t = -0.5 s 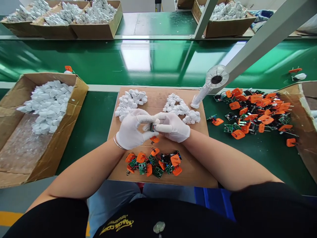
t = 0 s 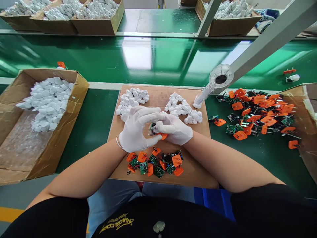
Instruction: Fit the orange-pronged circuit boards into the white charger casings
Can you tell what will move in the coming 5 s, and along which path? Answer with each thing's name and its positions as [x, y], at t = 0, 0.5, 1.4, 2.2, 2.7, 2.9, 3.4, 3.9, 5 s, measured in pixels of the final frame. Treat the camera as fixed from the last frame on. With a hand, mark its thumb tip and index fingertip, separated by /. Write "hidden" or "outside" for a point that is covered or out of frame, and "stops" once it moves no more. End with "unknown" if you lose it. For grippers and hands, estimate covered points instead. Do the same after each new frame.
green circuit board with orange plug: [158, 132] [156, 131] [167, 133] [160, 129] [159, 139] [161, 135] [159, 133] [160, 134] [157, 137]
white charger casing: [151, 131] [153, 130] [158, 129] [154, 129] [154, 132] [154, 129] [154, 124] [153, 125] [153, 134]
left hand: [159, 133]/[164, 119] [162, 132]/[160, 130] [163, 134]/[162, 123] [164, 139]/[164, 112] [162, 137]/[169, 126] [163, 140]/[164, 113] [158, 127]/[163, 110] [159, 127]/[158, 117] [163, 142]/[159, 134]
right hand: [157, 130]/[154, 128] [151, 140]/[159, 134] [164, 125]/[154, 127] [159, 132]/[166, 126] [157, 135]/[162, 130] [161, 129]/[160, 127] [160, 126]/[152, 121] [157, 129]/[151, 126] [155, 137]/[154, 136]

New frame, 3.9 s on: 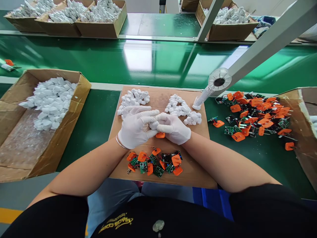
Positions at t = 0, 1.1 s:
white charger casing: [154, 125] [154, 134]
left hand: [159, 127]/[159, 117] [163, 142]/[159, 134]
right hand: [157, 129]/[152, 126] [156, 136]/[154, 136]

